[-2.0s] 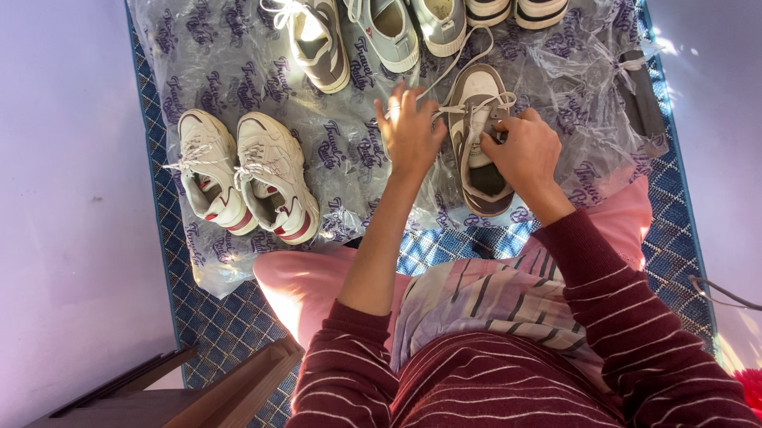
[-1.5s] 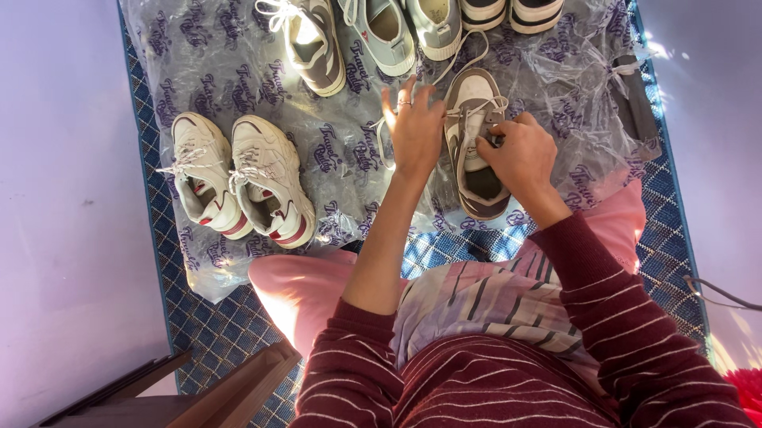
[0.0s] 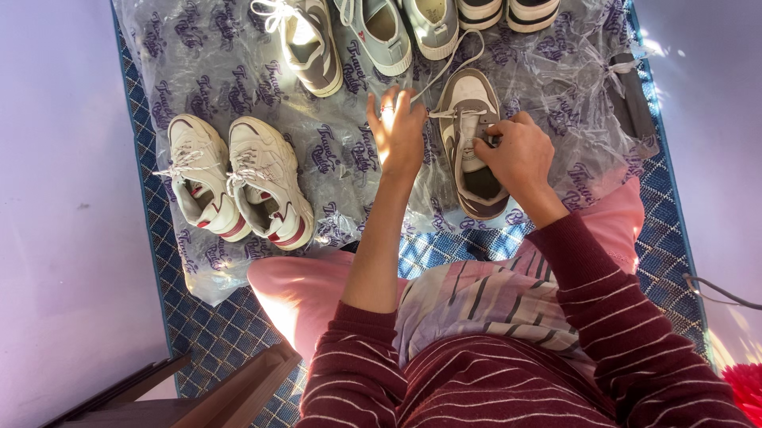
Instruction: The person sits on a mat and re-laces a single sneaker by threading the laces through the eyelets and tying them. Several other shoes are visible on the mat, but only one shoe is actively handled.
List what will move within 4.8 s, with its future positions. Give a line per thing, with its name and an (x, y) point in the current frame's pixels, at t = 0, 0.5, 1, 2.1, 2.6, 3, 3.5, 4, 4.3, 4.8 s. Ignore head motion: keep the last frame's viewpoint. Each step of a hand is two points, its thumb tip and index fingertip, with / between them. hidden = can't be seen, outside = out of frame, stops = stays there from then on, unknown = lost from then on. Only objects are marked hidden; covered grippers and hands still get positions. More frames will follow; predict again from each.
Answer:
white shoelace: (441, 114) (439, 116) (455, 87) (484, 32) (490, 13) (503, 14) (504, 37) (480, 38) (480, 37) (467, 32)
left hand: (415, 118)/(420, 114) (436, 127)/(439, 128) (459, 78)/(458, 82) (460, 34)/(452, 17) (456, 23)/(461, 15) (477, 20)/(473, 28) (497, 38)/(491, 32) (460, 36)/(458, 34) (455, 33)/(454, 35) (440, 29)/(435, 31)
right hand: (476, 143)/(492, 132) (475, 146)/(491, 135) (481, 135)/(493, 126) outside outside outside (518, 25)/(509, 29) (527, 40)/(528, 38) (523, 56)/(523, 50) (536, 46)/(555, 35)

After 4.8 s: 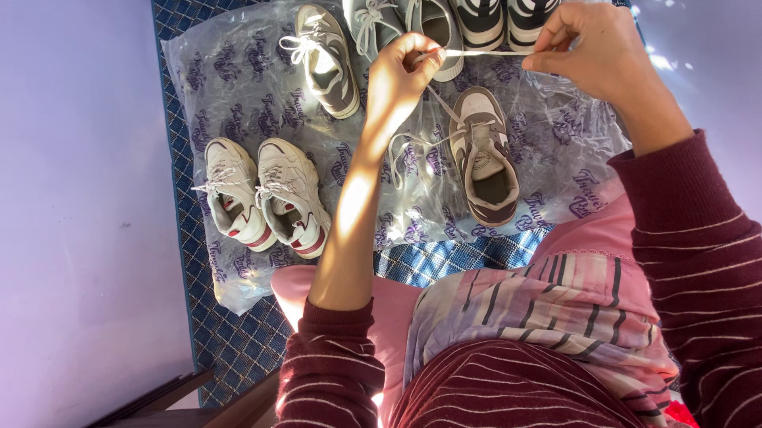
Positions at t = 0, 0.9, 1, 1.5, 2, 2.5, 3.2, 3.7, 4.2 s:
white shoelace: (467, 53) (498, 93) (493, 92) (490, 110) (487, 111) (477, 123) (485, 124) stops
left hand: (442, 52)/(438, 54) (493, 96)/(494, 85) (472, 94)/(475, 89) (496, 111)/(495, 103) (491, 111)/(489, 108) (472, 127)/(468, 130) (484, 128)/(479, 129) (481, 134)/(476, 134) (486, 134)/(480, 135)
right hand: (531, 62)/(548, 52) (518, 95)/(524, 85) (529, 95)/(533, 86) (502, 110)/(506, 100) (506, 106)/(509, 97) (495, 123)/(503, 115) (504, 129)/(504, 124) stops

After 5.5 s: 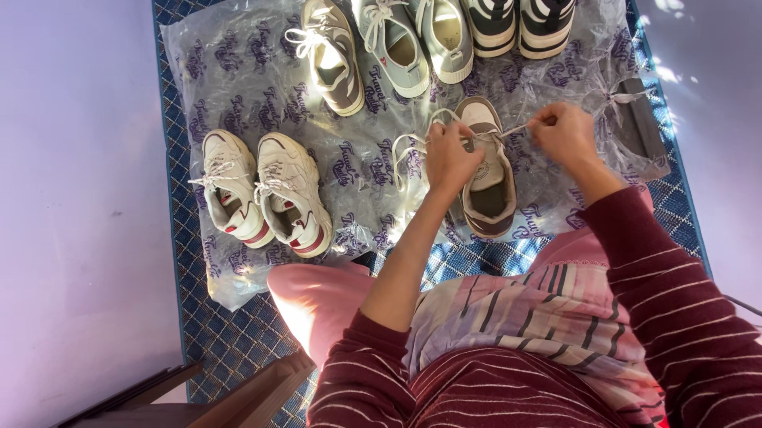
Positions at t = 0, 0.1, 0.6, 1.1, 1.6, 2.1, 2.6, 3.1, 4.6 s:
white shoelace: (505, 134) (507, 133) (516, 129) (500, 135) (520, 129) (507, 134) (524, 127) (504, 134) (508, 136)
left hand: (479, 149)/(466, 133) (476, 152)/(456, 137) (481, 151)/(462, 148) (484, 151)/(460, 145) (486, 152)/(459, 142) (487, 151)/(466, 146) stops
right hand: (532, 125)/(536, 125) (544, 121)/(549, 119) (596, 102)/(603, 102) (509, 135)/(511, 130) (596, 108)/(600, 108) (510, 134)/(513, 129) (588, 113)/(600, 110) (509, 138)/(509, 131) (518, 130)/(520, 129)

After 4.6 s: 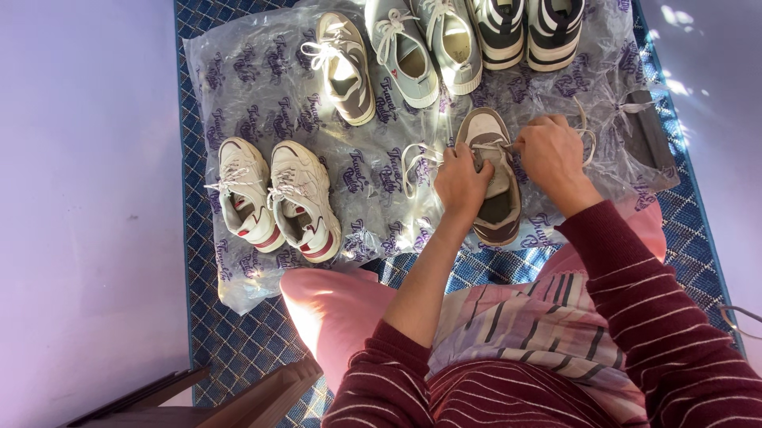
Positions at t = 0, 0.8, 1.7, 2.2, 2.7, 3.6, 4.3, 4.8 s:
white shoelace: (510, 147) (492, 151) (505, 151) (517, 151) (542, 111) (558, 79) (546, 42) (540, 65)
left hand: (490, 162)/(469, 157) (470, 152)/(458, 167) (489, 170)/(465, 157) (490, 161)/(465, 178) (540, 115)/(533, 109) (596, 29)/(583, 47) outside/(496, 1) (431, 50)/(438, 58)
right hand: (519, 142)/(522, 141) (497, 154)/(503, 155) (515, 152)/(518, 146) (548, 151)/(552, 137) (550, 113)/(556, 106) (621, 10)/(584, 45) (585, 65)/(588, 61) (620, 78)/(623, 77)

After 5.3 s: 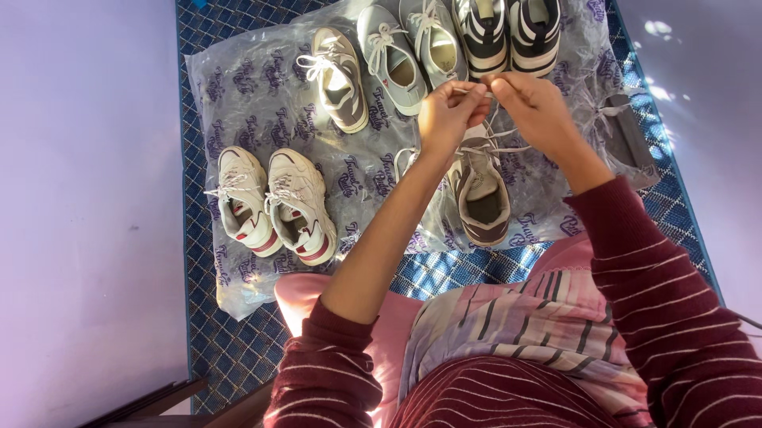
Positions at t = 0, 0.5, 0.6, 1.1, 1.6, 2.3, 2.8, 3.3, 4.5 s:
white shoelace: (493, 119) (497, 130) (496, 133) (475, 144) (467, 152) (463, 153) (461, 155) (459, 158) (466, 156)
left hand: (480, 87)/(480, 90) (492, 107)/(489, 113) (492, 112)/(488, 117) (476, 168)/(450, 158) (453, 164)/(454, 162) (452, 164)/(454, 162) (452, 164)/(453, 163) (455, 168)/(450, 164) (456, 159)/(454, 161)
right hand: (495, 90)/(489, 84) (504, 115)/(503, 106) (501, 119)/(497, 113) (481, 142)/(481, 140) (474, 150)/(480, 147) (468, 165)/(472, 158) (465, 165)/(468, 157) (462, 165)/(463, 159) (477, 178)/(492, 171)

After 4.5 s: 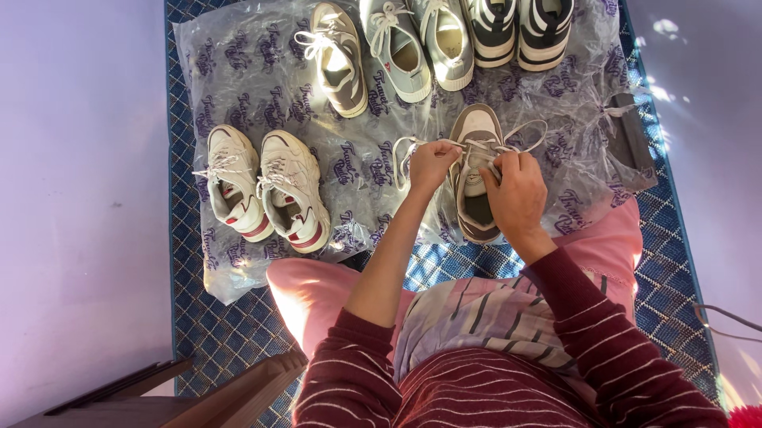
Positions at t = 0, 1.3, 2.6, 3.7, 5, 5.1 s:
white shoelace: (469, 146) (467, 151) (454, 147) (450, 144) (444, 143) (441, 143)
left hand: (459, 149)/(456, 151) (451, 162)/(454, 153) (438, 156)/(441, 145) (425, 137)/(423, 135) (412, 130)/(410, 123) (396, 123)/(393, 125)

